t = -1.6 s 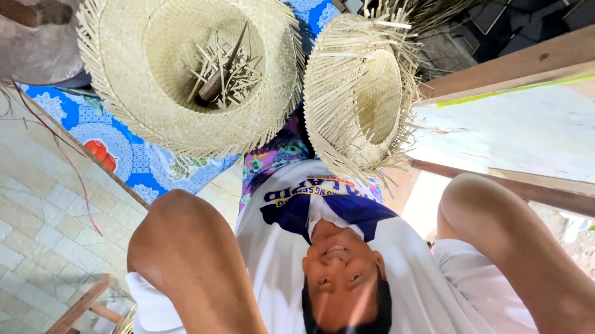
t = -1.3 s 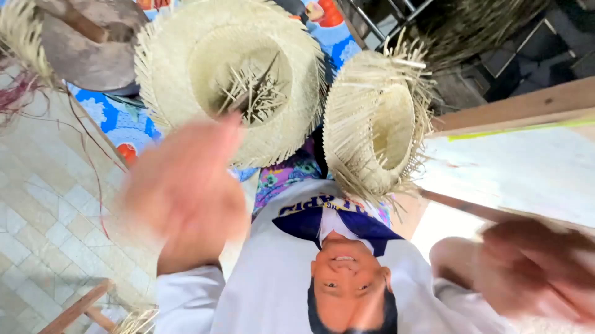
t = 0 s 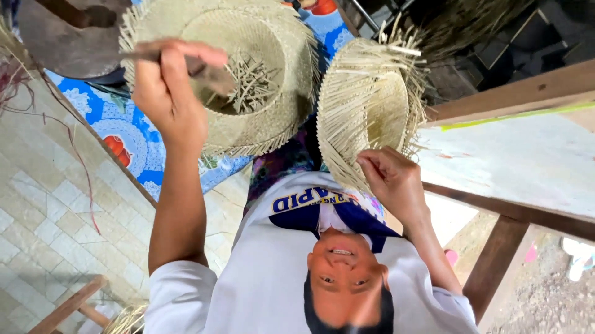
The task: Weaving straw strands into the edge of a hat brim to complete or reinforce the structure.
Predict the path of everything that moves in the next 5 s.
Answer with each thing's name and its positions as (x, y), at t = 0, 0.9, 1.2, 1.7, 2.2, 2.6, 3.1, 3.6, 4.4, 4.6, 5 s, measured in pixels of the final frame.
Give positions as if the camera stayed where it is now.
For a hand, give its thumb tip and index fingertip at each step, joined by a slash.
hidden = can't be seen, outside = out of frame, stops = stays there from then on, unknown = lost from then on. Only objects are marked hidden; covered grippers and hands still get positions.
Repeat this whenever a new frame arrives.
wooden-handled knife: (186, 65) (310, 179) (314, 170) (307, 167) (300, 169) (300, 169) (296, 171) (295, 177) (304, 171) stops
left hand: (204, 53)/(224, 66) (328, 160)/(341, 153) (332, 151)/(344, 138) (326, 146)/(337, 143) (318, 150)/(329, 147) (319, 150)/(324, 151) (312, 151)/(319, 145) (317, 148)/(318, 150) (320, 153)/(329, 144) stops
right hand: (360, 160)/(359, 158) (343, 167)/(349, 162) (345, 151)/(351, 147) (341, 148)/(345, 144) (340, 155)/(339, 150) (337, 153)/(335, 150) (334, 156)/(328, 158) (286, 88)/(293, 52) (339, 149)/(342, 149) stops

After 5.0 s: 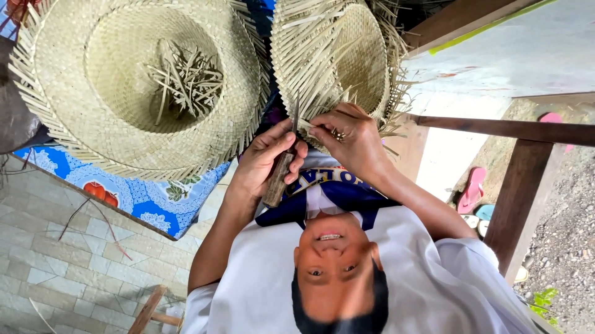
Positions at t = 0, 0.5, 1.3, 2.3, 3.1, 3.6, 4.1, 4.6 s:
wooden-handled knife: (285, 160) (284, 160) (275, 172) (286, 163) (285, 164) (283, 165) (286, 168) (287, 169)
left hand: (293, 139)/(302, 122) (290, 137)/(298, 120) (286, 137)/(288, 139) (294, 137)/(303, 116) (291, 139)/(294, 121) (290, 143)/(297, 122) (293, 144)/(304, 124) (294, 146)/(300, 130)
right hand: (311, 128)/(310, 124) (314, 136)/(313, 138) (191, 97)/(181, 42) (321, 125)/(324, 127) (318, 135)/(318, 134) (323, 134)/(324, 127) (321, 135)/(327, 130) (321, 136)/(326, 131)

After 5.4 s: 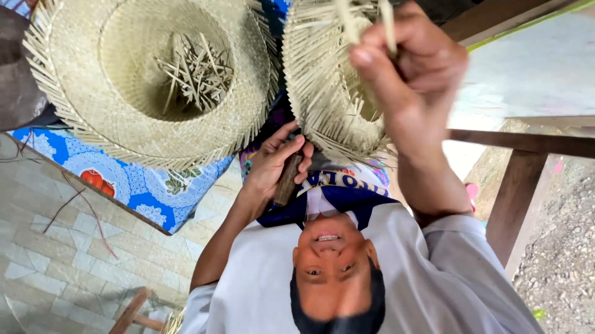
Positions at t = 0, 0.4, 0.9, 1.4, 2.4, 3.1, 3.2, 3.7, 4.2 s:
wooden-handled knife: (292, 167) (291, 160) (299, 155) (298, 161) (293, 165) (302, 159) (304, 159) (302, 160) (299, 164)
straw hat with long untrimmed strands: (339, 82) (351, 71) (349, 69) (348, 71) (344, 74) (353, 66) stops
left hand: (302, 140)/(304, 123) (301, 131)/(306, 121) (310, 129)/(322, 110) (308, 137)/(315, 125) (303, 133)/(309, 121) (312, 134)/(322, 121) (314, 135)/(323, 118) (310, 138)/(318, 120) (308, 135)/(313, 119)
right hand: (354, 45)/(362, 53) (258, 65)/(241, 26) (337, 130)/(341, 128) (336, 132)/(340, 130) (365, 89)/(369, 87) (336, 131)/(343, 129) (336, 129)/(340, 129) (336, 132)/(335, 131) (328, 132)/(325, 137)

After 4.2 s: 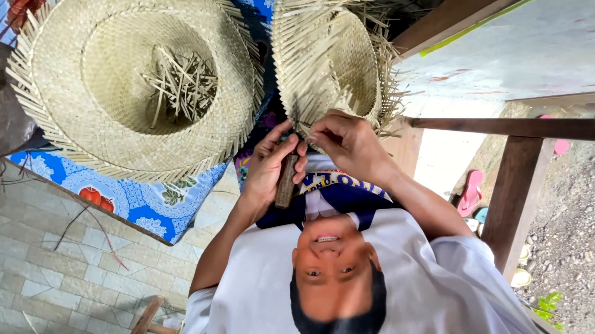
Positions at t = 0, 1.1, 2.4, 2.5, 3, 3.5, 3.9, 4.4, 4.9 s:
wooden-handled knife: (289, 167) (282, 155) (292, 160) (292, 160) (286, 159) (288, 162) stops
right hand: (313, 133)/(311, 139) (323, 123)/(325, 125) (319, 131)/(318, 128) (319, 131)/(318, 128) (342, 118)/(339, 115) (322, 131)/(321, 130) (325, 132)/(321, 131) (324, 133)/(317, 130) (322, 133)/(324, 131)

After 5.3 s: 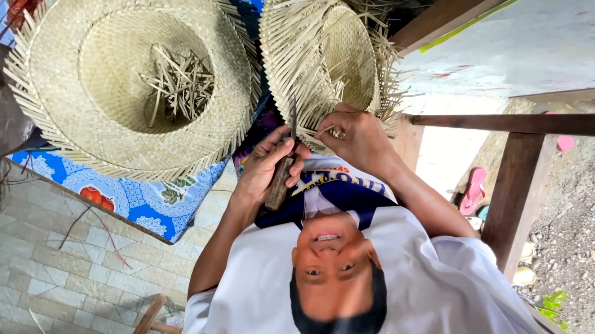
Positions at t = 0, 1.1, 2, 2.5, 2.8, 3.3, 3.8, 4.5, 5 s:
wooden-handled knife: (284, 163) (284, 171) (275, 130) (280, 151) (279, 151) (285, 157) (278, 145) (282, 153) (282, 156)
left hand: (292, 142)/(301, 128) (289, 143)/(293, 133) (287, 103)/(296, 89) (290, 126)/(297, 106) (291, 127)/(300, 107) (295, 131)/(299, 112) (285, 120)/(288, 101) (291, 131)/(299, 112) (292, 130)/(302, 112)
right hand: (319, 133)/(318, 132) (328, 49)/(337, 63) (322, 100)/(321, 98) (311, 121)/(311, 117) (311, 120)/(310, 116) (313, 118)/(308, 116) (332, 135)/(330, 133) (319, 123)/(314, 122) (317, 123)/(315, 123)

